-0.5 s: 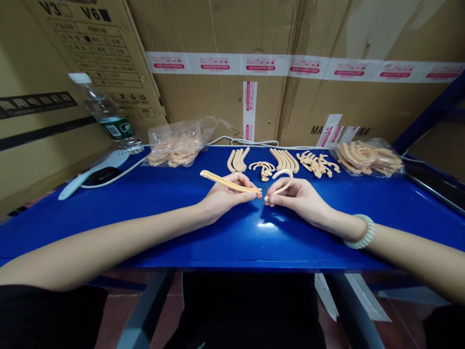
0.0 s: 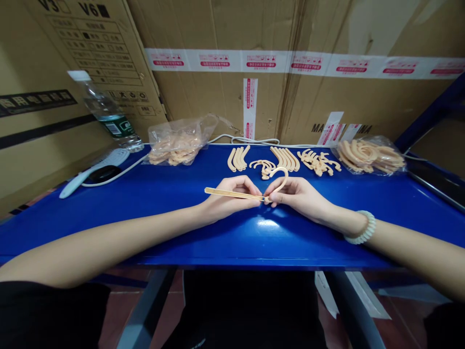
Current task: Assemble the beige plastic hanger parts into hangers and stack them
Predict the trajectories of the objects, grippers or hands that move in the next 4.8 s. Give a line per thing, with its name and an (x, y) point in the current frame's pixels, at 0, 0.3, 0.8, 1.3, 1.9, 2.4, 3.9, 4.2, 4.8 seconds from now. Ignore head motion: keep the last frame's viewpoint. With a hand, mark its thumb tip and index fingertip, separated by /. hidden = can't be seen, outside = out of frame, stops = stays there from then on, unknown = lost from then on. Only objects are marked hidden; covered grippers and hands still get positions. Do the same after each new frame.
beige plastic hanger arm: (232, 194) (234, 197) (237, 193) (245, 174) (231, 167) (231, 167) (225, 177) (225, 177) (231, 184)
beige plastic hanger hook: (282, 175) (275, 176) (276, 179) (278, 176) (266, 161) (265, 158) (250, 167) (247, 172) (249, 183)
beige plastic hanger arm: (278, 158) (278, 158) (278, 158) (278, 158) (274, 152) (273, 149) (271, 177) (274, 162) (285, 174)
left hand: (264, 202)/(256, 196) (266, 208)/(256, 200) (266, 207)/(251, 201) (267, 198)/(253, 188) (257, 183)/(244, 175) (256, 180)/(244, 174) (261, 192)/(257, 185) (262, 192)/(254, 188) (263, 202)/(259, 196)
right hand: (266, 199)/(267, 196) (265, 202)/(270, 198) (259, 205)/(271, 196) (259, 199)/(270, 197) (266, 180)/(266, 171) (265, 154)/(264, 153) (285, 169)/(285, 170) (280, 181)/(283, 162) (272, 194)/(271, 182)

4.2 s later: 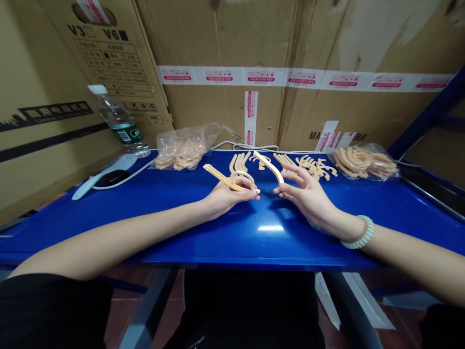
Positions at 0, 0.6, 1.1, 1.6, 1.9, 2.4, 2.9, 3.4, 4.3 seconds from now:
beige plastic hanger arm: (227, 181) (232, 187) (236, 188) (236, 180) (233, 175) (242, 178) (244, 187) (246, 182) (247, 182)
beige plastic hanger hook: (247, 176) (249, 186) (250, 188) (256, 177) (255, 166) (266, 161) (269, 174) (268, 169) (269, 168)
beige plastic hanger arm: (272, 168) (283, 179) (281, 185) (282, 178) (285, 178) (286, 181) (286, 188) (286, 183) (286, 182)
left hand: (261, 195)/(253, 191) (262, 205)/(258, 199) (264, 209)/(259, 204) (263, 203)/(257, 197) (258, 189)/(250, 186) (234, 174)/(230, 170) (230, 186)/(228, 184) (234, 181)/(228, 181) (235, 180)/(229, 182)
right hand: (278, 185)/(280, 168) (270, 197)/(270, 186) (268, 205)/(268, 195) (264, 203)/(270, 195) (276, 187)/(277, 181) (302, 181)/(303, 180) (305, 185)/(301, 187) stops

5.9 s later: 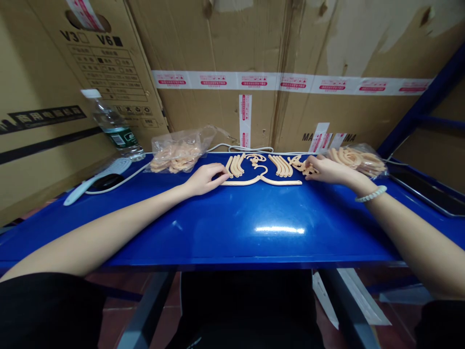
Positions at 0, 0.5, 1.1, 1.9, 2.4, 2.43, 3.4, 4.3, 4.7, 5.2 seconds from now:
beige plastic hanger arm: (228, 166) (228, 166) (228, 166) (228, 166) (226, 165) (226, 165) (243, 175) (229, 190) (231, 201) (231, 201)
beige plastic hanger hook: hidden hidden hidden (260, 157) (260, 157) (260, 156) (281, 171) (271, 186) (267, 179) (269, 179)
left hand: (229, 175)/(228, 178) (220, 171)/(228, 174) (221, 175)/(232, 173) (223, 176)/(232, 174) (225, 174)/(230, 174) (225, 173)/(230, 175) (248, 181)/(253, 184) (251, 199)/(238, 199) (252, 204)/(239, 208) (252, 206)/(240, 210)
right hand: (307, 177)/(306, 168) (311, 183)/(318, 182) (310, 189)/(315, 188) (295, 173)/(298, 172) (264, 160)/(260, 157) (263, 160)/(259, 158) (278, 174)/(274, 169) (264, 195)/(266, 192) (261, 201)/(261, 198) (258, 201)/(263, 198)

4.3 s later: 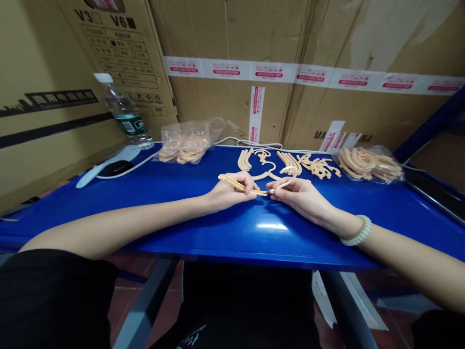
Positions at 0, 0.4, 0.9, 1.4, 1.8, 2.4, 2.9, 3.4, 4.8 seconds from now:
beige plastic hanger arm: (238, 185) (239, 196) (240, 196) (240, 194) (240, 192) (240, 195) (249, 178) (244, 172) (238, 175)
beige plastic hanger hook: (282, 184) (278, 177) (280, 177) (281, 179) (281, 179) (281, 181) (275, 177) (266, 169) (251, 175)
left hand: (259, 195)/(245, 195) (260, 201)/(246, 204) (260, 203)/(247, 206) (262, 203)/(249, 206) (263, 204)/(251, 205) (261, 203)/(252, 205) (263, 204)/(257, 182) (262, 194)/(252, 178) (262, 196)/(253, 179)
right hand: (273, 193)/(275, 190) (270, 198)/(269, 195) (266, 199)/(271, 195) (265, 199)/(274, 196) (267, 199)/(274, 195) (266, 200)/(275, 198) (264, 197)/(267, 196) (287, 170)/(283, 170) (279, 180)/(280, 170)

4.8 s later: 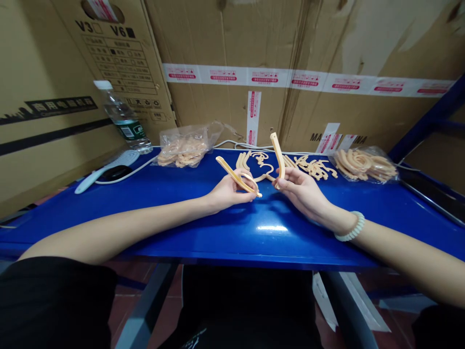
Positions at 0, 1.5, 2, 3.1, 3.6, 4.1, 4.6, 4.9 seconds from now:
beige plastic hanger arm: (236, 177) (242, 175) (224, 159) (246, 185) stops
beige plastic hanger hook: (248, 177) (261, 174) (251, 149) (271, 170) stops
beige plastic hanger arm: (280, 160) (280, 176) (276, 178) (287, 188) stops
left hand: (260, 198)/(250, 181) (262, 199)/(250, 188) (244, 170)/(233, 164) (236, 186)/(239, 179) (238, 186)/(240, 181) (239, 184)/(242, 180) (235, 183)/(239, 179) (234, 178)/(237, 177)
right hand: (276, 182)/(277, 172) (262, 197)/(264, 192) (288, 180)/(288, 176) (300, 185)/(301, 183) (298, 186)/(300, 186) (299, 184)/(301, 182) (299, 213)/(303, 209) (308, 230)/(312, 223)

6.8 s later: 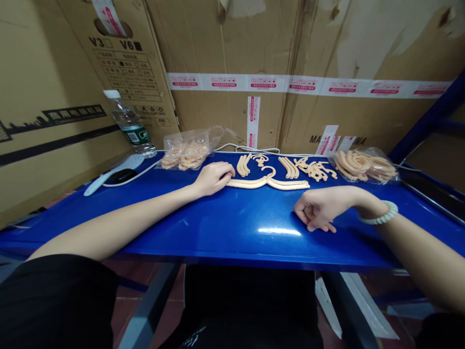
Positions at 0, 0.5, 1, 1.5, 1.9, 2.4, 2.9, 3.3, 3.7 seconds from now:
beige plastic hanger arm: (239, 166) (239, 166) (239, 166) (239, 166) (236, 163) (227, 163) (246, 164) (247, 178) (239, 187)
beige plastic hanger hook: hidden (261, 157) (261, 157) (261, 157) (260, 156) (267, 144) (277, 178) (284, 164) (275, 172)
left hand: (230, 173)/(232, 178) (227, 170)/(238, 169) (230, 174)/(243, 170) (231, 175)/(243, 170) (232, 174)/(241, 172) (233, 170)/(236, 172) (259, 186)/(255, 182) (260, 196)/(256, 175) (257, 195)/(254, 196)
right hand: (310, 235)/(312, 227) (308, 238)/(312, 226) (293, 193)/(295, 193) (284, 153)/(283, 154) (261, 161)/(259, 159) (261, 147)/(263, 149) (279, 173)/(274, 176) (273, 185)/(275, 178) (269, 191)/(268, 192)

